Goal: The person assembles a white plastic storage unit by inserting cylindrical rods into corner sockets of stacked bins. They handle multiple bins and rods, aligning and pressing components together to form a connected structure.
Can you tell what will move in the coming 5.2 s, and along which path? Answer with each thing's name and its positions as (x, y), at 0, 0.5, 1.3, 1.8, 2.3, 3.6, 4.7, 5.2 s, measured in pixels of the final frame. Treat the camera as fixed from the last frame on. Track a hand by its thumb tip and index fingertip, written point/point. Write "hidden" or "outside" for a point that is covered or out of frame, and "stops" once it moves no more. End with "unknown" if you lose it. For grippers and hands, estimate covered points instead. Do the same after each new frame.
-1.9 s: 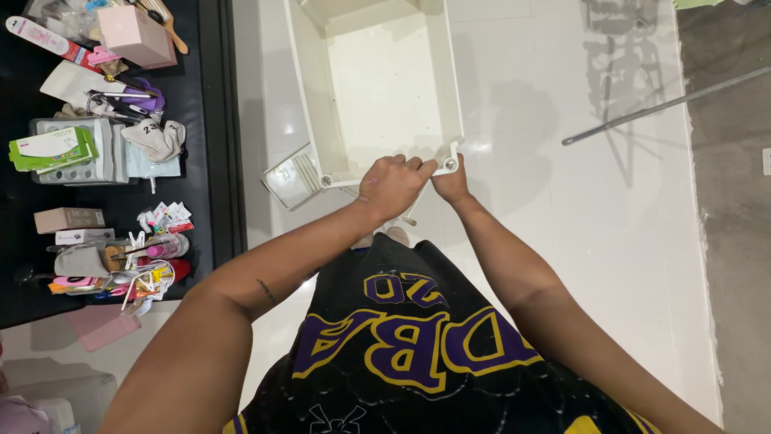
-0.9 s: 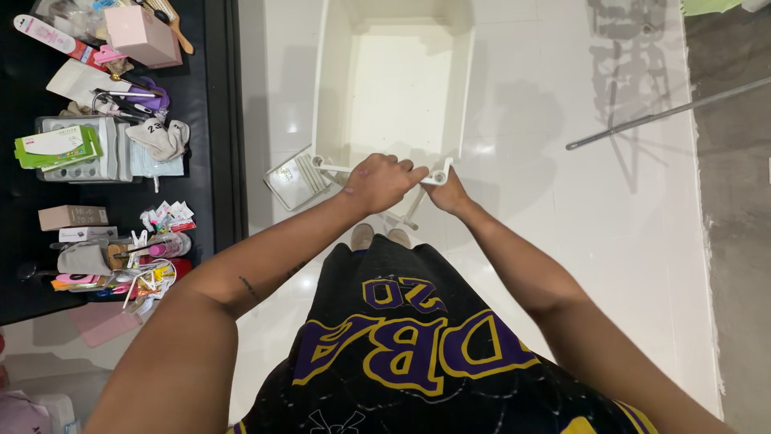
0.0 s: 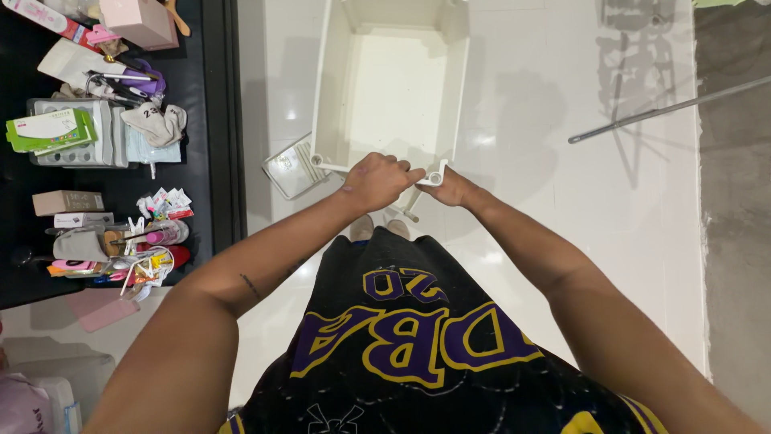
white plastic bin: (390, 87) (364, 82) (372, 95) (288, 113) (259, 159) (319, 233) (320, 225) (320, 225)
white plastic rod: hidden (459, 168) (431, 134) (359, 149) (363, 147) (356, 215) (344, 214) (328, 240)
left hand: (399, 181)/(414, 175) (402, 169)/(412, 160) (365, 185)/(369, 182) (274, 184)/(249, 178) (232, 224)/(225, 213) (294, 259)/(291, 251) (329, 239)/(322, 229) (335, 245)/(330, 240)
right hand: (418, 185)/(414, 178) (441, 161)/(441, 175) (415, 130)/(421, 131) (339, 149)/(348, 150) (348, 160)/(356, 157) (362, 225)/(367, 223) (346, 220)/(345, 219) (330, 238)/(335, 237)

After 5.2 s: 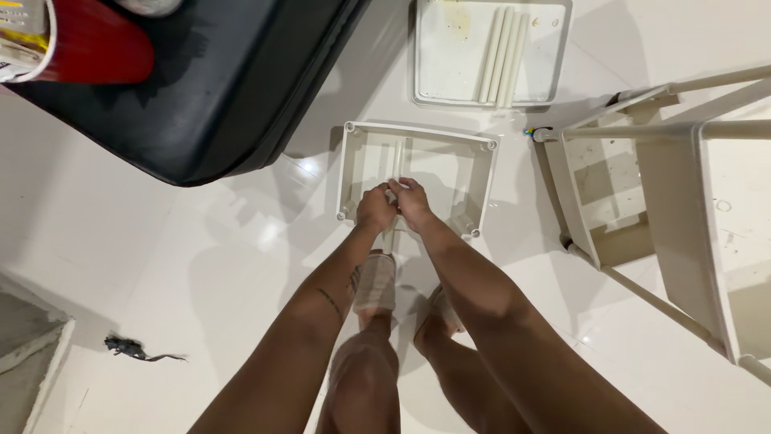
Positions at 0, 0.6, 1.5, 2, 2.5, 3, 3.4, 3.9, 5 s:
white plastic rod: (394, 193) (372, 182) (403, 178) stops
white plastic rod: (757, 369) (757, 369) (757, 369) (757, 369) (757, 369) (642, 304) (590, 287) (597, 289) (589, 274)
left hand: (396, 205)/(390, 187) (373, 187)/(361, 173) outside outside outside (595, 324)/(580, 295) (583, 301)/(599, 250) (578, 273)/(591, 237) (598, 264)/(589, 220)
right hand: (391, 183)/(395, 182) (455, 220)/(454, 217) outside outside outside (653, 288)/(610, 300) (590, 259)/(574, 268) (593, 258)/(589, 262) (579, 249)/(577, 249)

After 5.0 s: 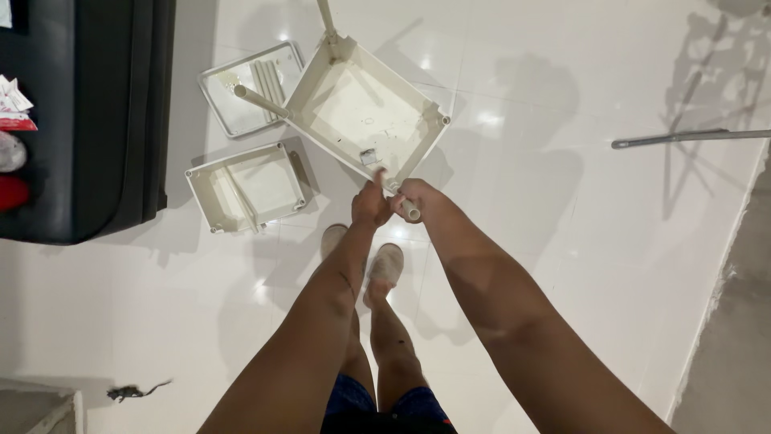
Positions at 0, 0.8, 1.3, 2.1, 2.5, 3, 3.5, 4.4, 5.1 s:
white tiered storage cart: (365, 113) (365, 113) (366, 111) (368, 107) (369, 111) (388, 105) (392, 111) (388, 110) (372, 110)
white plastic rod: (407, 206) (411, 214) (411, 207) (410, 205) (409, 210) (416, 205) (429, 207) (427, 207) (353, 165)
left hand: (398, 197)/(380, 170) (385, 182)/(382, 190) (388, 181)/(387, 183) (396, 179)/(400, 184) (396, 180)/(401, 185) (397, 182)/(402, 188) (398, 184)/(403, 190) (396, 176)/(398, 177) (345, 215)/(338, 198)
right hand: (397, 191)/(392, 192) (396, 195)/(394, 198) (424, 193)/(415, 195) (389, 189)/(394, 207) (385, 199)/(392, 213) (411, 174)/(400, 204) (425, 176)/(409, 203) (415, 173)/(409, 195) (346, 164)/(345, 171)

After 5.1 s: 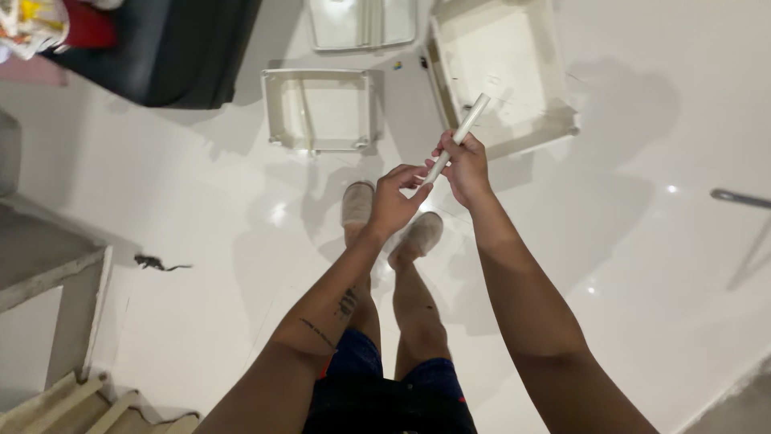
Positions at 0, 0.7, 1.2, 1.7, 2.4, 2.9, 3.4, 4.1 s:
white tiered storage cart: (504, 75) (504, 75) (504, 75) (504, 75) (494, 125) (491, 130) (492, 132) (497, 133)
white plastic rod: (457, 140) (320, 119) (318, 108) (302, 140) stops
white plastic rod: (480, 20) (480, 20) (480, 20) (480, 20) (443, 55) (439, 72) (453, 68) (465, 61)
left hand: (424, 186)/(424, 167) (325, 148)/(320, 141) (327, 136)/(322, 133) (338, 164)/(332, 153) (437, 119)/(409, 84) (425, 89)/(431, 95) (421, 95)/(426, 106) (437, 95)/(430, 93)
right hand: (446, 135)/(442, 141) (384, 144)/(387, 135) (394, 157)/(398, 151) (402, 137)/(403, 133) (424, 67)/(445, 62) (406, 54)/(422, 91) (417, 54)/(424, 83) (443, 44)/(428, 71)

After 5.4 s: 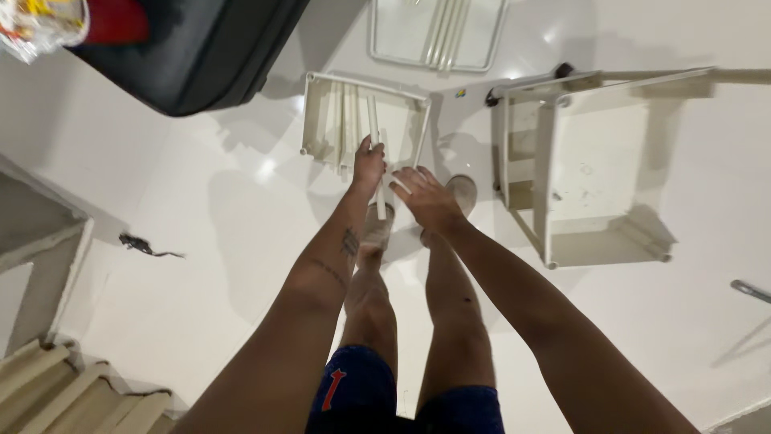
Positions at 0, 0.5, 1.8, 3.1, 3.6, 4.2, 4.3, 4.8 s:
white tiered storage cart: (596, 169) (596, 169) (596, 169) (516, 211) (523, 218) (530, 222) stops
white plastic rod: (376, 154) (369, 139) (383, 163) stops
white plastic rod: (741, 75) (741, 75) (741, 75) (684, 159) (683, 159) (670, 170) (679, 171) (694, 174)
left hand: (381, 145)/(376, 136) (375, 137)/(365, 127) (484, 210)/(479, 198) (540, 154)/(550, 113) (544, 152)/(548, 123) (538, 162)/(552, 119) stops
right hand: (413, 196)/(393, 183) (420, 210)/(412, 190) (622, 192)/(657, 172) (663, 115)/(636, 141) (643, 133)/(622, 144) (622, 159)/(627, 173) (627, 155)/(630, 170) (671, 128)/(640, 161)

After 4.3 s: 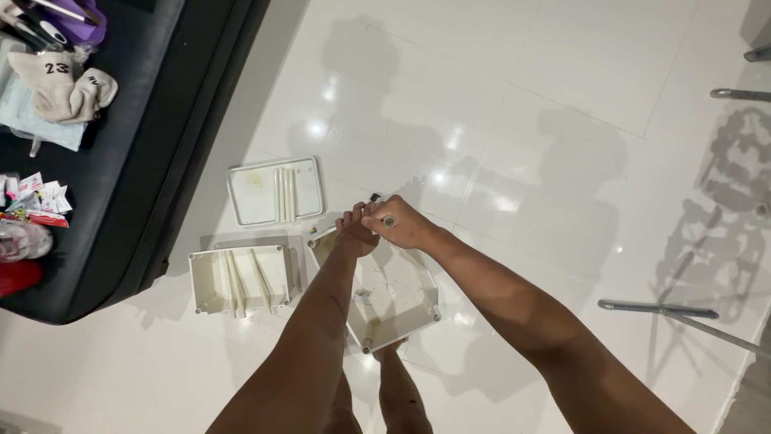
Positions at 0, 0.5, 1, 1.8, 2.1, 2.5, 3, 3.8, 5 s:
white tiered storage cart: (379, 285) (377, 285) (382, 278) (378, 279) (379, 280) (375, 278) (380, 278) (378, 269) (424, 228)
white plastic rod: (387, 221) (391, 220) (391, 209) (396, 214) (392, 217) (394, 210) (388, 208) (395, 178) (297, 298)
left hand: (374, 238)/(370, 203) (374, 238)/(370, 202) (372, 233)/(372, 198) (378, 235)/(378, 199) (384, 230)/(378, 198) (379, 235)/(374, 198) (376, 237)/(374, 197) (377, 230)/(374, 192) (289, 318)/(286, 301)
right hand: (364, 221)/(378, 228) (374, 196)/(375, 221) (370, 203)/(376, 215) (391, 189)/(380, 210) (383, 193)/(383, 213) (383, 184)/(379, 207) (367, 206)/(372, 215) (403, 170)/(430, 185) (296, 285)/(298, 293)

